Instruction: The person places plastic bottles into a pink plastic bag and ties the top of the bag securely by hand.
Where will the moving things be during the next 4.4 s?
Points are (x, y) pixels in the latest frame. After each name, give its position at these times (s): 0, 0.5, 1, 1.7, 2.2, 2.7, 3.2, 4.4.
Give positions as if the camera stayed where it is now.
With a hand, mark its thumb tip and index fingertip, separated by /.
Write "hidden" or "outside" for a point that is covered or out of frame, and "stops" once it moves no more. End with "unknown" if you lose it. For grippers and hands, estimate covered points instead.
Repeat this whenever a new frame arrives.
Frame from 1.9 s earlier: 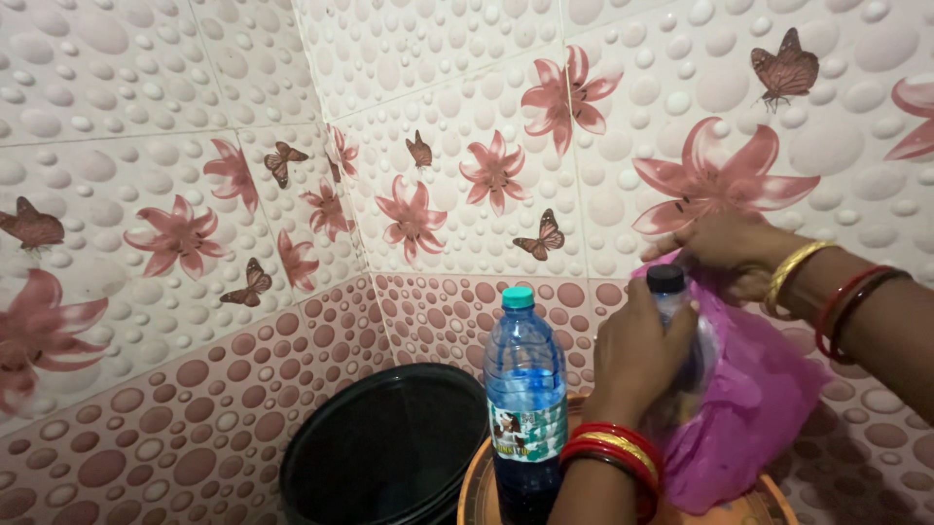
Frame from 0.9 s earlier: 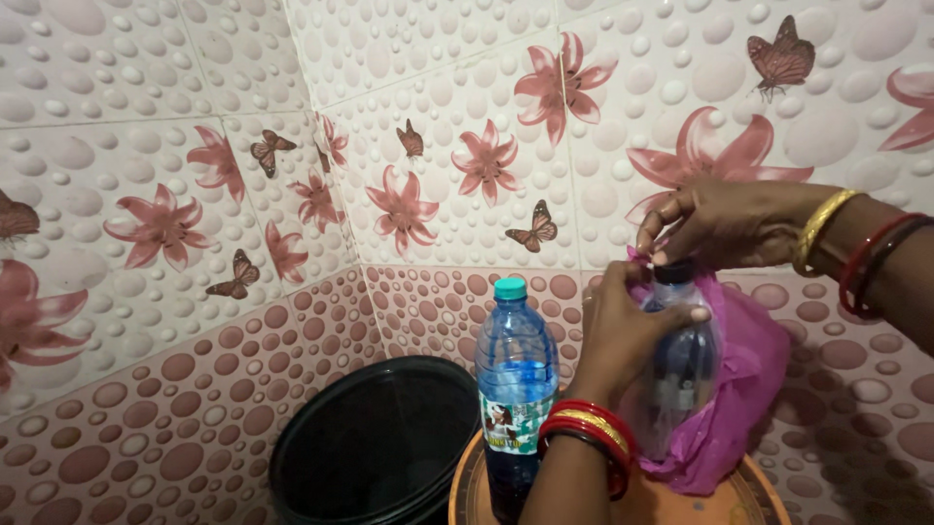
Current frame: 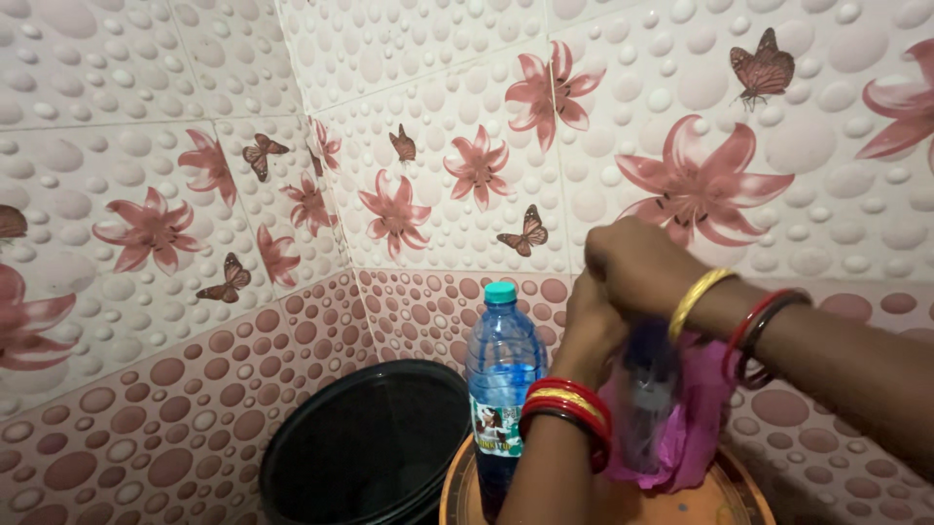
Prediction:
pink plastic bag: (692, 401) (666, 367) (668, 381) (650, 375) (646, 398) (652, 397) (672, 420) (677, 406)
dark bottle with black cap: (648, 386) (636, 364) (636, 364) (636, 364) (636, 364) (636, 364) (644, 334) (652, 328)
left hand: (641, 282)/(631, 269) (601, 328)/(611, 324) (637, 346)/(617, 341) (627, 446)/(616, 415) (614, 473)/(613, 443) (660, 471)/(647, 455) (581, 261)/(628, 287) (638, 308)/(617, 285)
right hand: (600, 275)/(601, 270) (573, 347)/(568, 330) (616, 334)/(617, 316) (630, 455)/(626, 434) (641, 465)/(639, 462) (672, 471)/(653, 462) (643, 309)/(638, 314) (663, 285)/(656, 280)

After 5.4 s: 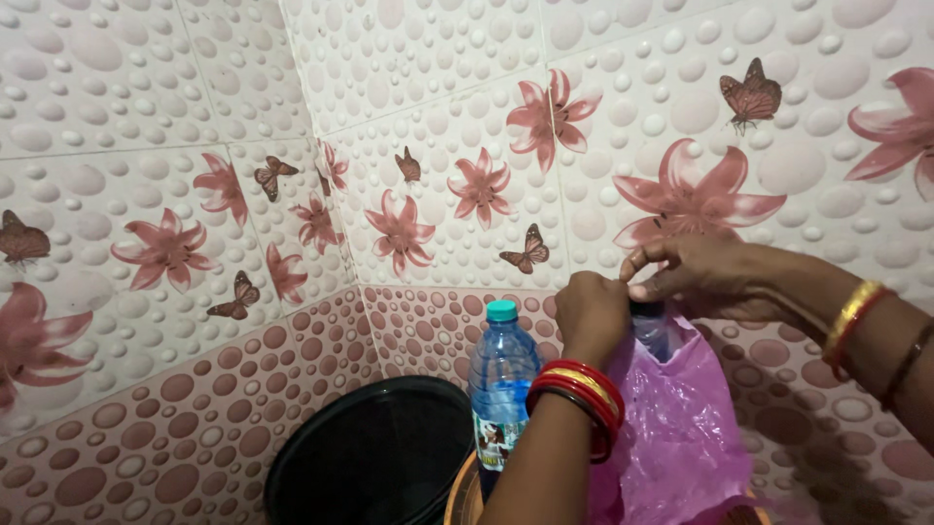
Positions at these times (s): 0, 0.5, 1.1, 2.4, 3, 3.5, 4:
pink plastic bag: (671, 426) (649, 421) (663, 421) (669, 423) (655, 429) (654, 414) (680, 421)
dark bottle with black cap: (651, 347) (640, 344) (641, 339) (644, 333) (624, 354) (630, 355) (634, 348)
left hand: (614, 282)/(606, 295) (616, 287)/(620, 300) (637, 308)/(621, 299) (649, 298)/(637, 299) (634, 298)/(605, 286) (633, 299)/(620, 284) (662, 302)/(644, 307)
right hand: (627, 291)/(620, 283) (618, 287)/(614, 284) (630, 291)/(610, 282) (637, 287)/(621, 282) (641, 360)/(634, 311) (645, 287)/(651, 287) (643, 278)/(643, 285)

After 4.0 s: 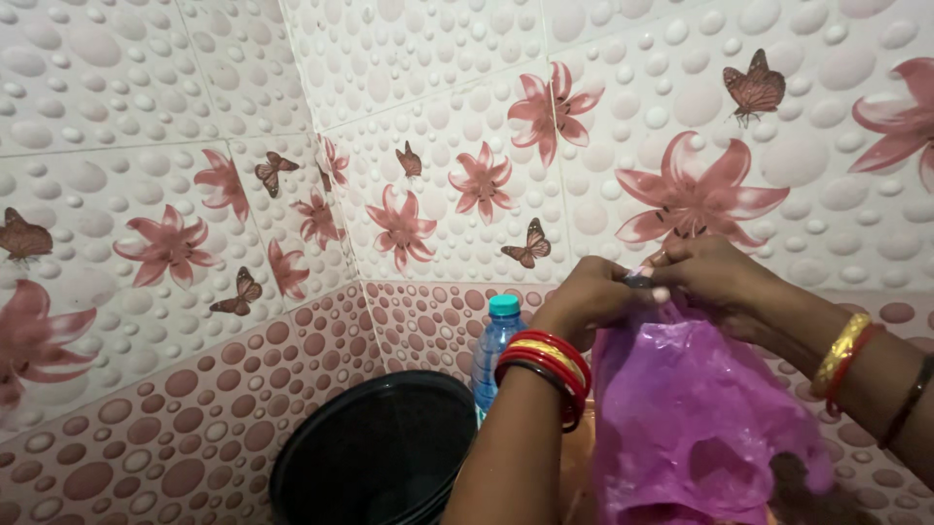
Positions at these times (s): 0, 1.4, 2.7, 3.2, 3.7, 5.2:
pink plastic bag: (686, 416) (701, 418) (709, 409) (673, 404) (690, 415) (685, 429)
dark bottle with black cap: (639, 343) (653, 348) (655, 371) (643, 365) (649, 383) (647, 392)
left hand: (667, 297)/(649, 301) (634, 277)/(633, 302) (699, 308)/(655, 294) (650, 288)/(624, 264) (662, 308)/(632, 284) (669, 301)/(647, 307)
right hand: (648, 272)/(648, 279) (667, 306)/(655, 303) (669, 290)/(662, 286) (714, 341)/(709, 334) outside/(714, 502) (668, 294)/(657, 284)

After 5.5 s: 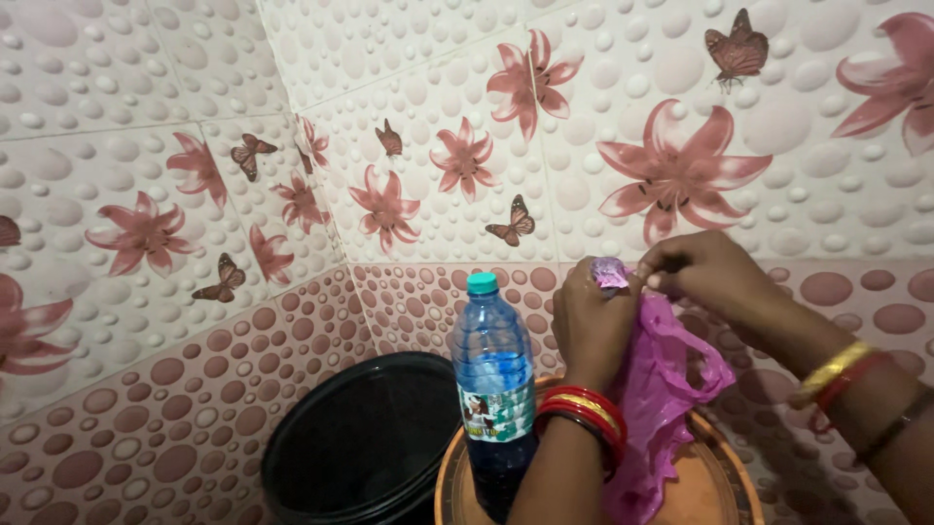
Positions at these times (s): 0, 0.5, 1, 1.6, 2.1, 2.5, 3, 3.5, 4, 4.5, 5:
pink plastic bag: (657, 391) (660, 391) (672, 377) (664, 375) (638, 376) (653, 376) (645, 375) (629, 381) (649, 377) stops
dark bottle with black cap: (616, 357) (619, 356) (625, 352) (632, 348) (601, 354) (608, 353) (619, 353) (595, 352) (609, 350) (625, 347) (620, 351)
left hand: (643, 271)/(611, 278) (644, 276)/(620, 277) (659, 274)/(605, 232) (655, 294)/(615, 247) (615, 285)/(595, 273) (639, 290)/(554, 237) (642, 287)/(606, 258) (617, 293)/(585, 261) (638, 282)/(573, 255) (649, 289)/(617, 259) (635, 294)/(620, 272)
right hand: (652, 286)/(649, 287) (658, 245)/(632, 230) (595, 294)/(613, 269) (625, 301)/(621, 274) (714, 256)/(679, 242) (601, 240)/(588, 240) (638, 301)/(651, 267) (733, 288)/(693, 276) (591, 270)/(582, 265) (654, 283)/(658, 282) (701, 269)/(701, 284)

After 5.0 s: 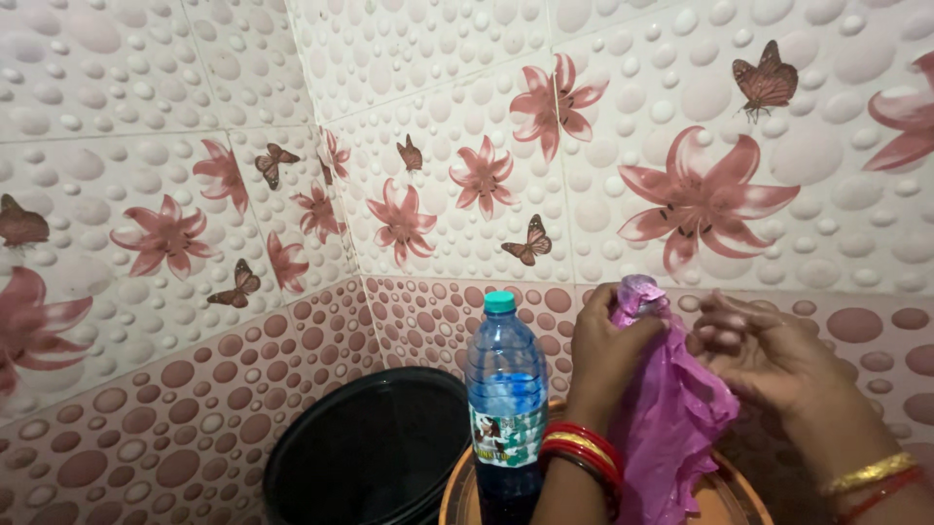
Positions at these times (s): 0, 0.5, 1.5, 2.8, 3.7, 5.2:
pink plastic bag: (671, 401) (679, 401) (684, 419) (595, 366) (592, 357) (581, 378)
dark bottle with black cap: (642, 376) (643, 374) hidden (682, 407) stops
left hand: (660, 318)/(645, 294) (675, 316)/(652, 294) (695, 360)/(706, 303) (715, 394)/(717, 389) (730, 399)/(696, 325) (729, 400)/(698, 383)
right hand: (726, 295)/(726, 310) (653, 276)/(643, 277) (697, 420)/(678, 416) (703, 399)/(693, 383) (724, 359)/(701, 346) (700, 388)/(685, 391)

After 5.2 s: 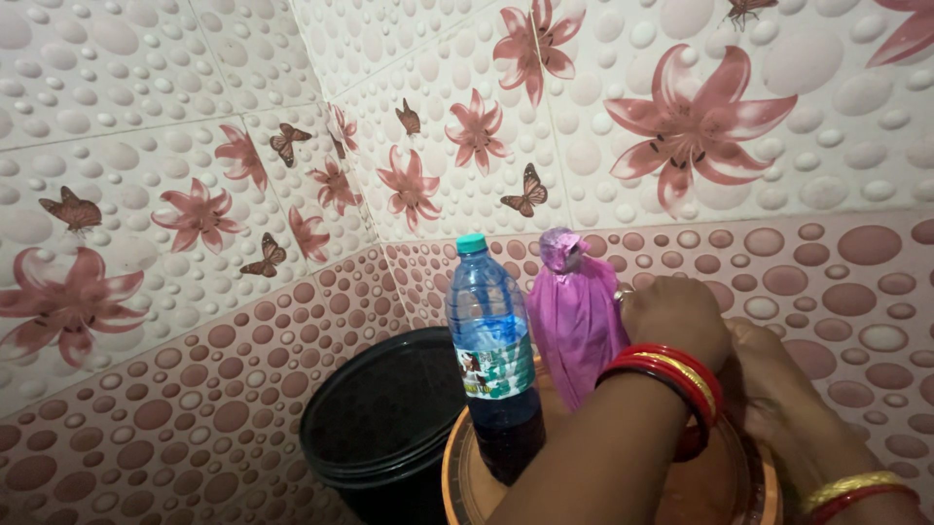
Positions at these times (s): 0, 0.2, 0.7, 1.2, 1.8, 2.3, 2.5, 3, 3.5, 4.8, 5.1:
pink plastic bag: (576, 321) (571, 319) (585, 307) (586, 306) (589, 309) (599, 329) (600, 330) (566, 301) (556, 303) (583, 314) (574, 303)
left hand: (721, 333)/(692, 319) (724, 358)/(681, 326) (690, 339)/(683, 318) (703, 361)/(687, 348) (689, 335)/(683, 318) (678, 341)/(677, 337) (679, 342)/(685, 335) (710, 325)/(666, 303) (690, 309)/(660, 291) (733, 337)/(732, 303) (714, 326)/(701, 287)
right hand: (697, 325)/(683, 330) (692, 331)/(685, 327) (703, 316)/(704, 325) (705, 318)/(704, 325) (711, 320)/(701, 318) (683, 351)/(664, 328) (679, 344)/(662, 329) (666, 354)/(669, 322) (657, 348)/(670, 331) (707, 351)/(703, 332) (723, 337)/(706, 319)

